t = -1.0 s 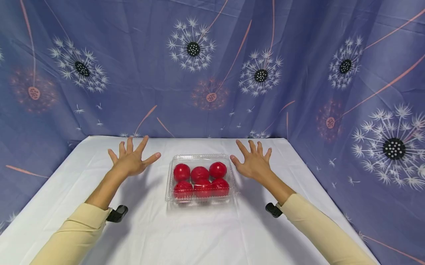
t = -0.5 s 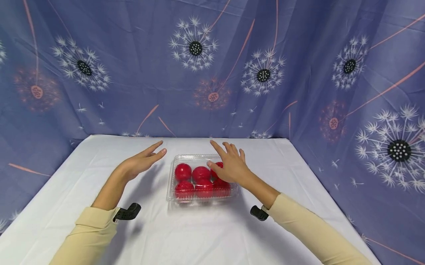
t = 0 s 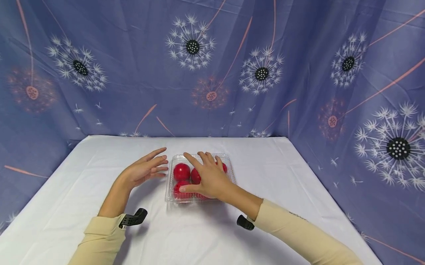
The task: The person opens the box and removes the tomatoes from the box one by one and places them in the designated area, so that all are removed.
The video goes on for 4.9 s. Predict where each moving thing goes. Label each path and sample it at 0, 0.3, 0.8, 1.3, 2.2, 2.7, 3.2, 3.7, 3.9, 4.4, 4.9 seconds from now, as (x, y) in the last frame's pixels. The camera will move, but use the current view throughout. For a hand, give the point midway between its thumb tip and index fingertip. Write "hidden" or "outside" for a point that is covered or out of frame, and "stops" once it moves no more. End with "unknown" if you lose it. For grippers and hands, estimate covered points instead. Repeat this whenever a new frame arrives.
left hand: (164, 154) (165, 160) (166, 165) (168, 169) stops
right hand: (181, 172) (173, 180) (170, 185) stops

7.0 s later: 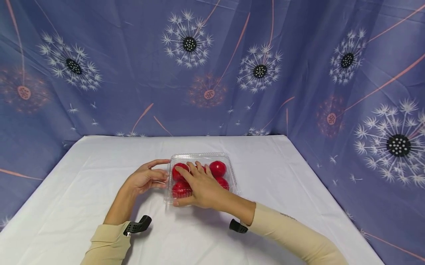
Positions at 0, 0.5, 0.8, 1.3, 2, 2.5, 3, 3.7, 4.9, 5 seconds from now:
clear plastic box lid: (200, 172) (199, 170) (199, 165) (202, 154) (200, 136) (199, 133) (198, 140) (199, 146) stops
right hand: (173, 187) (190, 182) (205, 176) (225, 153) (228, 137) (227, 140) (225, 144) (226, 152) (226, 147) (225, 146)

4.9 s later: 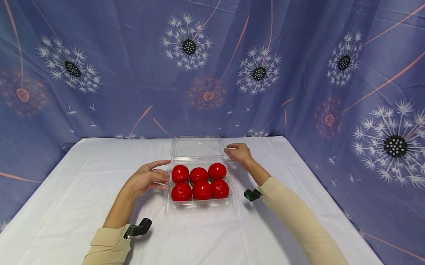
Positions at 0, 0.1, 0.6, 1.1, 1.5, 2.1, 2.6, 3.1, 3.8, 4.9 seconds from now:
right hand: (225, 149) (225, 147) (213, 146) (194, 155) (182, 163) (174, 171) (174, 173) (174, 174) (174, 174) (175, 170)

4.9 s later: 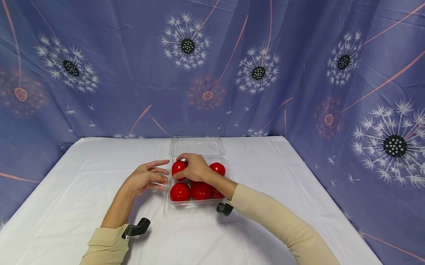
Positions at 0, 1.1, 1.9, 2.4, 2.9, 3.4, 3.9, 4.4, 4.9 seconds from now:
red tomato: (180, 169) (190, 163) (205, 161) (215, 158) (220, 156) (228, 155) (237, 155) (244, 158) (250, 159)
right hand: (174, 169) (183, 161) (200, 160) (210, 157) (218, 155) (227, 154) (236, 154) (243, 157) (250, 158)

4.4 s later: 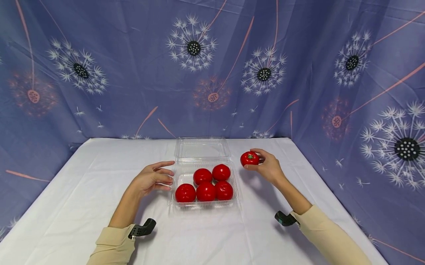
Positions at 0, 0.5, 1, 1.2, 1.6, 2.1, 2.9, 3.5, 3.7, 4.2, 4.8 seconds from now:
right hand: (249, 159) (255, 160) (250, 157) (249, 156) (248, 156) (247, 156) (246, 146) (218, 151) (211, 156) (199, 166) (197, 173)

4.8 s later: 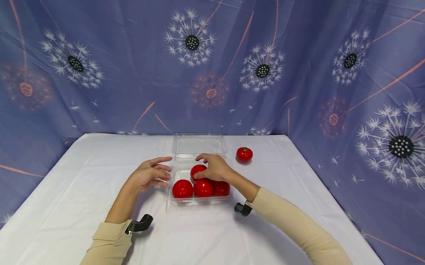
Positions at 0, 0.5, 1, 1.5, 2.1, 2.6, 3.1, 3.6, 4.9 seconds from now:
red tomato: (199, 173) (199, 172) (199, 173) (198, 173) (199, 173) (198, 172) (199, 166) (202, 159) (222, 154)
right hand: (195, 170) (194, 171) (193, 172) (192, 174) (192, 174) (192, 172) (193, 166) (197, 157) (218, 153)

